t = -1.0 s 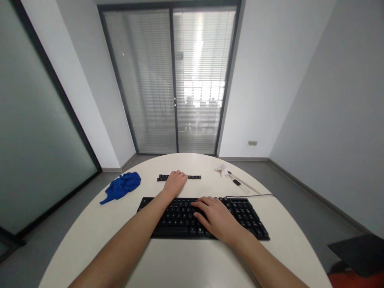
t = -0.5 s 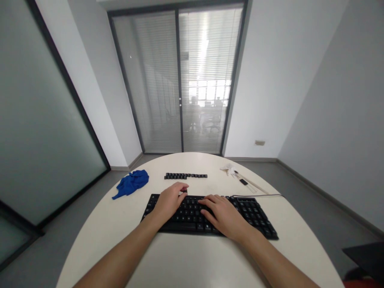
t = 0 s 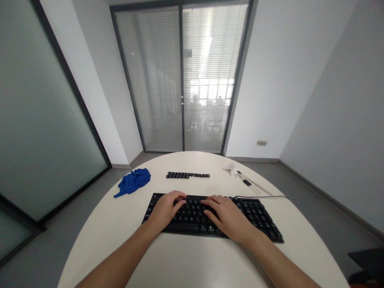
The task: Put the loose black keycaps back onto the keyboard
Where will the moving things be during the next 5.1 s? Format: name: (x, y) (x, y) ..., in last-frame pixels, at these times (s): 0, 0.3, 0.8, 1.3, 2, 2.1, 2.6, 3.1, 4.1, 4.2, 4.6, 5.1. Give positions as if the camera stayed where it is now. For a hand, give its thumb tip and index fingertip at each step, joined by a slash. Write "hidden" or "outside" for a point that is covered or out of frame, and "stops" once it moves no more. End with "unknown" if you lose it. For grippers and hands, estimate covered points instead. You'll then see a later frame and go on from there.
black keycap: (187, 177) (187, 177) (187, 177) (187, 177) (187, 177) (187, 177) (187, 177) (187, 177) (185, 184) (182, 188) (177, 199) (177, 199)
left hand: (184, 201)/(187, 199) (185, 201)/(187, 200) (186, 201)/(189, 202) (186, 203)/(191, 202) (188, 209)/(188, 205) (187, 208)/(188, 205) (187, 210)/(187, 206) (185, 182)/(187, 178) (183, 187)/(186, 184) (180, 190)/(183, 188) (178, 200)/(182, 198) (178, 200)/(181, 199)

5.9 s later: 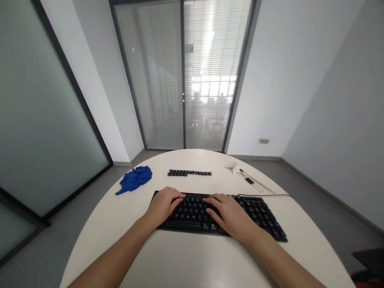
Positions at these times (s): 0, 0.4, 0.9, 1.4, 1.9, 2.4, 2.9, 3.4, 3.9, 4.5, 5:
black keyboard: (212, 214) (212, 214) (212, 214) (212, 214) (212, 214) (212, 214) (212, 214) (220, 219) (229, 222) (233, 222) (233, 223)
black keycap: (185, 174) (185, 174) (185, 174) (185, 174) (185, 174) (185, 174) (185, 174) (185, 174) (188, 174) (187, 198) (191, 202)
left hand: (182, 199)/(185, 198) (181, 199)/(185, 198) (180, 197)/(183, 196) (182, 199)/(186, 198) (183, 199)/(186, 200) (184, 203)/(186, 204) (186, 204)/(185, 205) (184, 177)/(187, 175) (187, 175)/(189, 177) (187, 200)/(191, 197) (190, 202)/(194, 201)
right hand: (208, 209)/(203, 202) (209, 209)/(203, 202) (209, 209)/(203, 202) (209, 209)/(203, 202) (209, 209)/(203, 202) (209, 209)/(203, 202) (209, 209)/(204, 202) (219, 210)/(215, 206) (219, 206)/(223, 207) (215, 201)/(219, 203) (201, 213)/(198, 203)

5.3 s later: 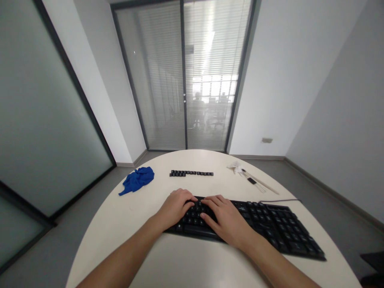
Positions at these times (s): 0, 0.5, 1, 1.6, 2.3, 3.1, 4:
black keycap: (184, 175) (184, 175) (184, 175) (184, 175) (186, 175) (188, 198) (190, 202)
left hand: (193, 203)/(197, 203) (196, 204)/(200, 205) (190, 205)/(197, 202) (191, 203)/(195, 200) (185, 177)/(187, 178) (186, 199)/(190, 197) (189, 203)/(192, 202)
right hand: (203, 214)/(200, 204) (203, 214)/(200, 205) (202, 217)/(196, 204) (201, 222)/(196, 206) stops

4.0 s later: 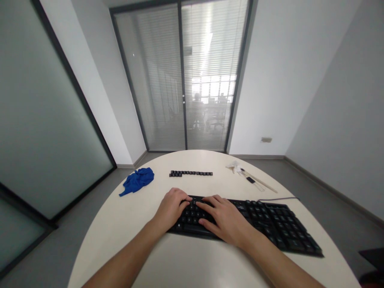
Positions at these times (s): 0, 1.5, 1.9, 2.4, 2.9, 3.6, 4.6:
black keycap: (181, 175) (181, 175) (181, 175) (181, 176) (184, 179) (183, 200) hidden
left hand: (188, 202)/(192, 202) (191, 214)/(196, 209) (182, 186)/(184, 184) (180, 177)/(183, 174) (183, 181)/(186, 179) (182, 201)/(186, 198) (180, 202)/(189, 201)

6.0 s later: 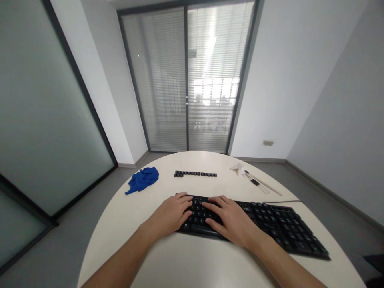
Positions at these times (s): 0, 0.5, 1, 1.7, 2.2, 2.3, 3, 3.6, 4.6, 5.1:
black keycap: (182, 175) (182, 175) (183, 176) (188, 190) (184, 196) (185, 197) (186, 199) hidden hidden hidden
left hand: (191, 211)/(195, 204) (176, 186)/(178, 181) (182, 176)/(185, 175) (185, 191)/(189, 189) (185, 197)/(188, 196) (185, 199)/(188, 198) (186, 200)/(191, 201) (185, 196)/(188, 195) (187, 199)/(188, 195) (179, 182)/(181, 177)
right hand: (208, 219)/(202, 204) (209, 238)/(198, 217) stops

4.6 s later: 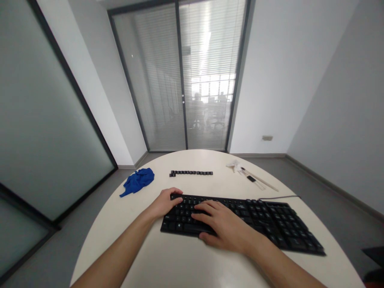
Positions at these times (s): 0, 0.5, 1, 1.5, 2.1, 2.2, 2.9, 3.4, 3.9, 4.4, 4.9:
black keycap: (174, 175) (174, 175) (175, 176) (175, 183) (173, 198) (174, 198) (176, 199) hidden hidden hidden hidden
left hand: (181, 199)/(183, 195) (173, 182)/(176, 177) (175, 178)/(179, 175) (174, 185)/(177, 183) (173, 199)/(176, 197) (173, 200)/(177, 198) (175, 200)/(180, 202) (176, 197)/(180, 197) (176, 197)/(178, 190) (176, 198)/(177, 192) (168, 185)/(168, 180)

